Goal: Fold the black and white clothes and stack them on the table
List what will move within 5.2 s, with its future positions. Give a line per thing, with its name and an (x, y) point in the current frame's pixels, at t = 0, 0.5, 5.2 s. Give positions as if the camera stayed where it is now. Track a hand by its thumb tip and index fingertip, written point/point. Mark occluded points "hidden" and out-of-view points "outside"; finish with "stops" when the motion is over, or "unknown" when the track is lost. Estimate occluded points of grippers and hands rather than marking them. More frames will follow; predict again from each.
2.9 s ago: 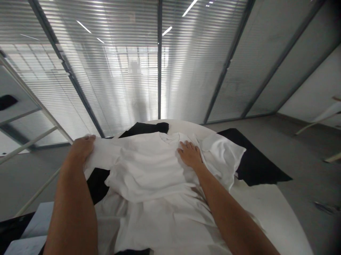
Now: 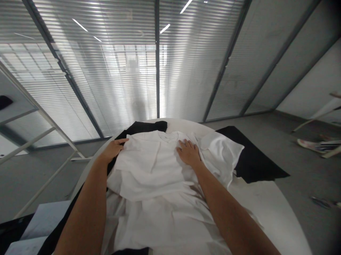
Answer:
right hand: (179, 148)/(180, 141) (179, 148)/(180, 141) (200, 146)/(199, 140)

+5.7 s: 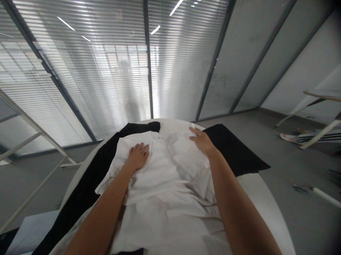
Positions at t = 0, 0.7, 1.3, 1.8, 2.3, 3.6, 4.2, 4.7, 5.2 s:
left hand: (147, 152)/(148, 145) (156, 138)/(160, 135) (165, 137)/(167, 137) (158, 130)/(160, 128) (156, 130)/(157, 128) (158, 148)/(157, 136) (157, 148)/(148, 138) (158, 143)/(143, 137) (157, 146)/(154, 145)
right hand: (190, 137)/(189, 128) (183, 139)/(180, 133) (179, 147)/(178, 141) (198, 155)/(193, 150) (201, 156)/(198, 156) (173, 167)/(165, 165) stops

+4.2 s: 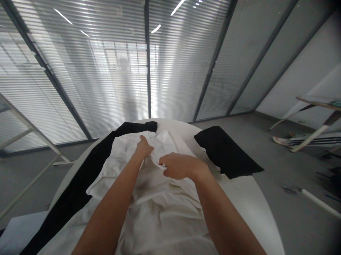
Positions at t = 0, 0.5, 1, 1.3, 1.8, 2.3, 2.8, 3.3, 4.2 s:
white T-shirt: (153, 191) (154, 191) (154, 191) (154, 191) (154, 191) (153, 192) (137, 195) stops
left hand: (153, 149)/(144, 138) (154, 143)/(139, 137) (153, 147)/(150, 146) (153, 140)/(151, 140) (153, 135)/(148, 133) (142, 130)/(140, 128) (124, 123)/(125, 120) (116, 142)/(110, 140) (115, 152)/(114, 149)
right hand: (167, 171)/(160, 168) (170, 169)/(162, 168) (168, 171)/(161, 168) (166, 172)/(159, 169) (164, 173)/(158, 169) (160, 169)/(158, 171) (120, 165)/(121, 170) (118, 177)/(114, 177) (157, 156)/(153, 152)

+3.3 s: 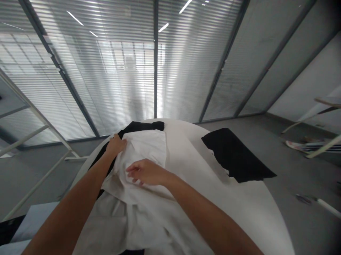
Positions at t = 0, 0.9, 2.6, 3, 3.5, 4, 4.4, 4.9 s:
white T-shirt: (143, 193) (145, 192) (167, 183) (168, 183) (169, 182) (172, 182) (183, 172) (184, 171)
left hand: (126, 140)/(120, 138) (125, 150)/(124, 148) (150, 150)/(148, 141) (151, 154)/(156, 142) (162, 149)/(163, 150) (166, 151)/(168, 152) (168, 150)/(169, 146) (170, 156)/(170, 150)
right hand: (130, 174)/(126, 173) (165, 156)/(162, 151) (190, 149)/(191, 143) (182, 151)/(182, 148) (184, 154)/(182, 149) (186, 157)/(177, 147) (198, 144)/(195, 134) (197, 156)/(190, 141)

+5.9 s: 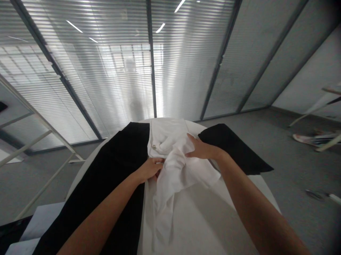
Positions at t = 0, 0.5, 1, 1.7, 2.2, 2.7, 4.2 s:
white T-shirt: (175, 161) (176, 163) (172, 166) (177, 166) (175, 167) (170, 166) (168, 172)
left hand: (164, 168)/(168, 163) (147, 152)/(149, 147) (156, 167)/(160, 162) (168, 180)/(167, 165) (169, 163)/(174, 164) (160, 152)/(159, 154) (141, 209)/(152, 210)
right hand: (186, 156)/(188, 134) (201, 165)/(188, 151) (182, 169)/(181, 156) (198, 151)/(190, 147) (178, 146)/(171, 137) (171, 143)/(172, 135) (209, 180)/(200, 184)

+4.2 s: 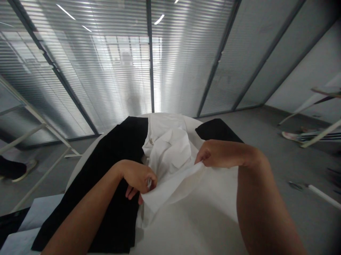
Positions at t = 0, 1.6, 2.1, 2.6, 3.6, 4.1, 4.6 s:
white T-shirt: (168, 160) (171, 166) (171, 156) (168, 144) (167, 141) (167, 143) (167, 145)
left hand: (142, 193)/(152, 194) (160, 144)/(160, 139) (163, 135)/(162, 130) (160, 128)/(156, 121) (148, 147)/(149, 145) (146, 155)/(147, 143) (143, 169)/(145, 146)
right hand: (206, 166)/(197, 170) (181, 150)/(183, 138) (186, 138)/(185, 135) (179, 141)/(182, 131) (188, 158)/(181, 151) (189, 147)/(191, 144) (190, 149)/(194, 144)

